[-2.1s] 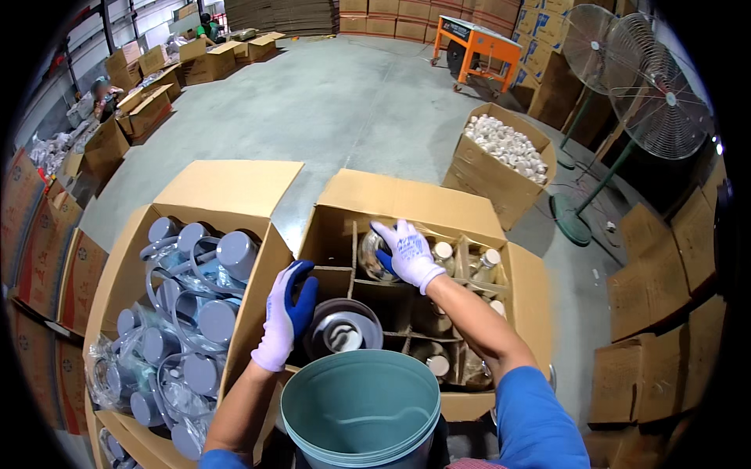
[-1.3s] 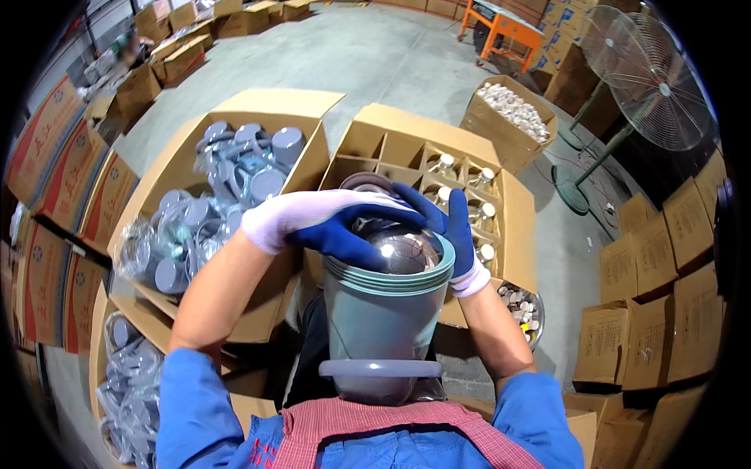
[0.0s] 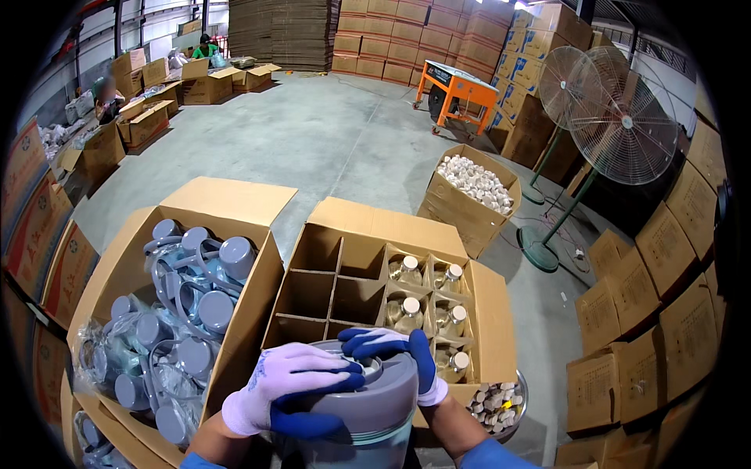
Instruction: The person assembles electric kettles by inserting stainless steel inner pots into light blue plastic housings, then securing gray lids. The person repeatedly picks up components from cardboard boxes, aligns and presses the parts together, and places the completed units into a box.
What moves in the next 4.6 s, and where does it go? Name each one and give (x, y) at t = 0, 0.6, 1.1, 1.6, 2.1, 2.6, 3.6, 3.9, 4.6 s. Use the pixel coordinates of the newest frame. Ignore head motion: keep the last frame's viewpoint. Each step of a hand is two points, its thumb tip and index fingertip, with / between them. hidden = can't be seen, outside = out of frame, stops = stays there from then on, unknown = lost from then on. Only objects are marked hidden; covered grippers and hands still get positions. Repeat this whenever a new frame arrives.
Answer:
green thermos housing with gray handle: (358, 443) (351, 468) (348, 446) (361, 453) (347, 460) outside outside outside (338, 464)
round gray screw-on lid: (358, 385) (357, 422) (340, 405) (364, 408) (350, 429) (283, 448) (192, 458) (283, 423) (326, 402)
clear plastic bag: hidden hidden hidden hidden outside outside outside (450, 323) (333, 307)
left hand: (338, 424)/(352, 375) (345, 452)/(341, 409) (250, 355)/(300, 384) (330, 400)/(344, 369) (310, 416)/(330, 403) outside (106, 419)/(130, 439) (203, 325)/(223, 310) (285, 261)/(298, 270)
right hand: (418, 328)/(356, 348) (365, 452)/(384, 390) (440, 348)/(370, 353) (457, 337)/(395, 348) (409, 355)/(370, 350) outside/(518, 463) (446, 444)/(438, 436) (522, 255)/(522, 237) (391, 300)/(387, 300)

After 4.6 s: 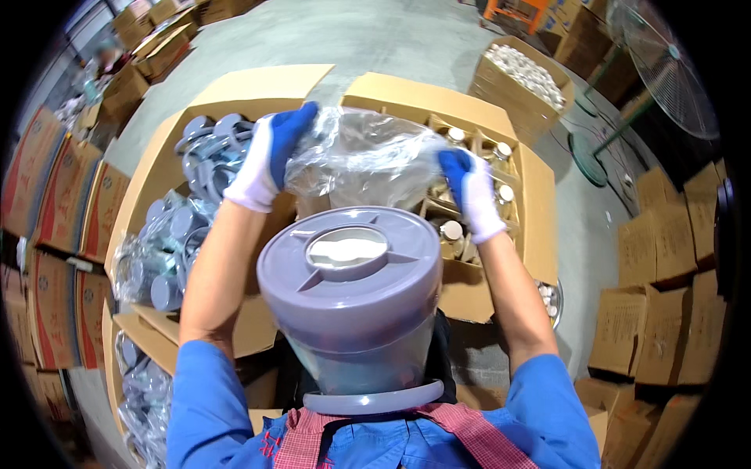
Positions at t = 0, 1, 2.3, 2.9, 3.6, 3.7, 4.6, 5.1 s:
green thermos housing with gray handle: (361, 349) (361, 349) (261, 305) (165, 166) (175, 187) stops
clear plastic bag: (364, 158) (300, 225) (163, 358) (141, 194) hidden hidden hidden hidden
light blue thermos housing with gray handle: (198, 131) (198, 131) (198, 131) (198, 132) (198, 132) (195, 133) (169, 264) (358, 381)
round gray screw-on lid: hidden hidden hidden hidden hidden hidden (318, 152) (396, 245)
clear plastic bag: hidden hidden hidden hidden hidden hidden (219, 223) (418, 410)
left hand: (311, 115)/(326, 124) (242, 233)/(245, 206) (272, 376)/(233, 357) (193, 173)/(190, 175) (190, 139)/(193, 130) (192, 138)/(196, 130) (92, 342)/(105, 322) (320, 462)/(329, 464)
right hand: (431, 160)/(428, 161) (455, 167)/(438, 176) outside/(382, 465) (123, 167)/(124, 163) (171, 233)/(154, 226) (181, 223)/(165, 213) (403, 179)/(387, 171) (506, 224)/(512, 198)

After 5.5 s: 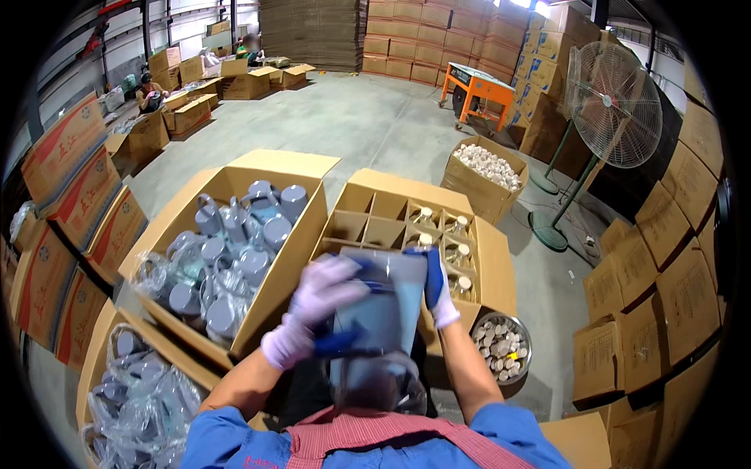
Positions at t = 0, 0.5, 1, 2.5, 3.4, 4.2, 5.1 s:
light blue thermos housing with gray handle: (375, 322) (389, 275) (381, 250) (375, 313) (377, 299) (377, 299) (376, 323)
round gray screw-on lid: (383, 265) (388, 248) (372, 233) (349, 214) (357, 189) (374, 229) (382, 256)
shiny silver inner liner: hidden (426, 238) (426, 238) (389, 274) (377, 281) hidden hidden
left hand: (357, 314)/(370, 282) (366, 219)/(378, 217) (358, 212)/(367, 200) (375, 269)/(391, 252) (351, 201)/(341, 186) (347, 202)/(359, 205) (376, 267)/(373, 229)
right hand: (429, 249)/(410, 253) (418, 224)/(407, 218) (407, 206)/(386, 210) (427, 228)/(381, 232) (381, 205)/(380, 206) (420, 223)/(403, 218) (390, 274)/(403, 236)

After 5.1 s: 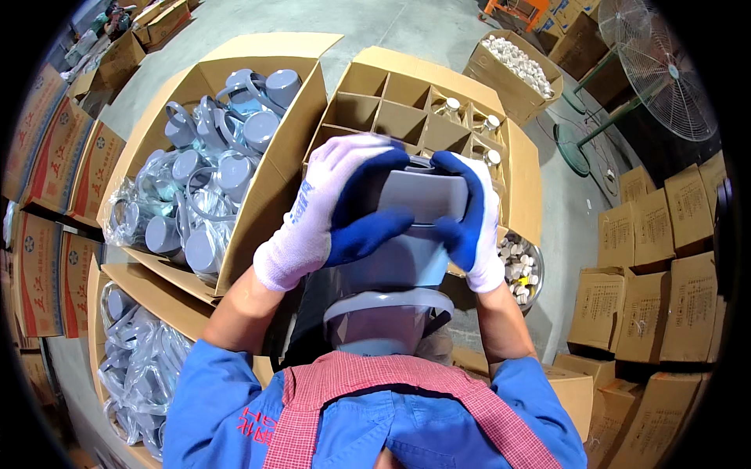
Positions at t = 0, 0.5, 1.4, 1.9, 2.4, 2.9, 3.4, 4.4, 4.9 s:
light blue thermos housing with gray handle: (391, 267) (394, 255) (438, 329) (455, 354) (480, 307) (387, 253) (387, 253) (350, 235) (233, 150)
round gray screw-on lid: (411, 193) (404, 184) (514, 335) (554, 358) (575, 277) (399, 183) (399, 183) hidden hidden
clear plastic bag: (434, 347) (434, 347) (434, 347) (434, 347) (301, 236) (206, 45) (337, 138) (298, 249) (182, 184)
left hand: (403, 218)/(402, 155) (367, 164)/(390, 150) outside/(507, 461) (397, 258)/(394, 219) (264, 60)/(274, 61) (416, 125)/(457, 93) (313, 177)/(328, 150) (340, 351)/(340, 344) (118, 365)/(118, 358)
right hand: (419, 217)/(442, 157) (487, 142)/(436, 153) (567, 377)/(564, 360) (572, 383)/(574, 327) (657, 327)/(595, 303) (452, 62)/(414, 64) (499, 214)/(495, 209) (494, 321)/(477, 321) (354, 204)/(355, 203)

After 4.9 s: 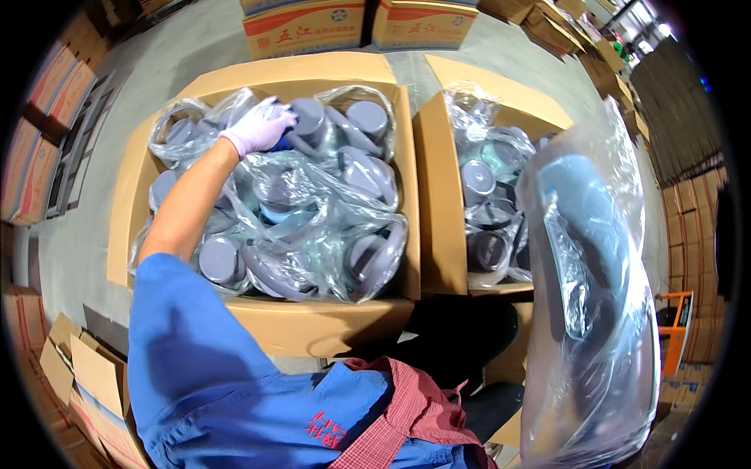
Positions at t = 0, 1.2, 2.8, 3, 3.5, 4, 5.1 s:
green thermos housing with gray handle: (272, 131) (248, 58) (508, 389) (508, 389) (508, 389) (508, 389) (556, 423)
round gray screw-on lid: hidden (447, 4) (612, 347) (586, 345) (586, 345) (586, 345) (595, 398)
shiny silver inner liner: hidden hidden (537, 380) (537, 386) (626, 356) (550, 391) hidden
left hand: (276, 122)/(283, 118) (98, 208)/(99, 196) (618, 316)/(614, 319) (595, 321)/(592, 313) (635, 350)/(638, 349) (576, 406)/(581, 395) (592, 415)/(603, 401)
right hand: (579, 397)/(575, 393) (503, 138)/(487, 117) (543, 385)/(553, 380) (543, 389)/(557, 383) (629, 417)/(644, 407) (597, 380)/(586, 358) (607, 401)/(598, 386)

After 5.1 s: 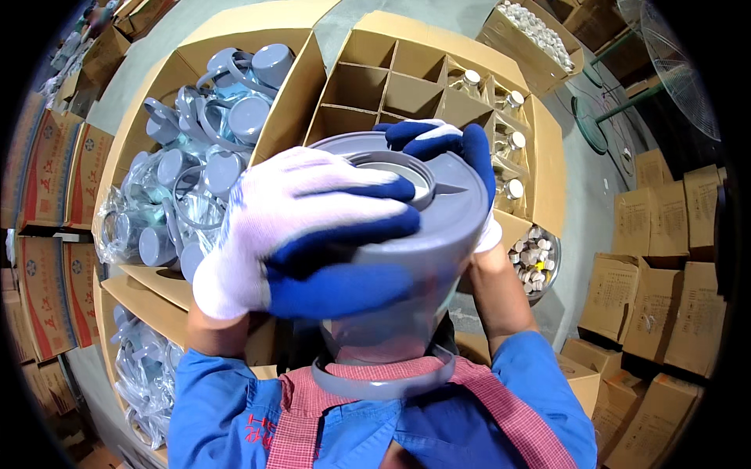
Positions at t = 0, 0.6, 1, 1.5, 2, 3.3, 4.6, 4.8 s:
green thermos housing with gray handle: (385, 322) (375, 296) (357, 354) (320, 363) (334, 362) (370, 363) outside outside
round gray screw-on lid: (393, 205) (376, 189) (363, 250) (330, 262) (362, 260) (381, 254) (381, 412) (367, 383)
left hand: (385, 279)/(391, 209) (266, 111)/(317, 109) (251, 199)/(329, 205) (269, 179)/(314, 191) (343, 256)/(338, 220) (284, 216)/(346, 216) (312, 424)/(387, 400) (343, 403)/(394, 372)
right hand: (474, 123)/(406, 154) (453, 200)/(427, 141) (480, 240)/(425, 241) (400, 279)/(383, 246) (384, 306)/(398, 206) (465, 211)/(421, 203) (518, 359)/(431, 382) (521, 273)/(442, 327)

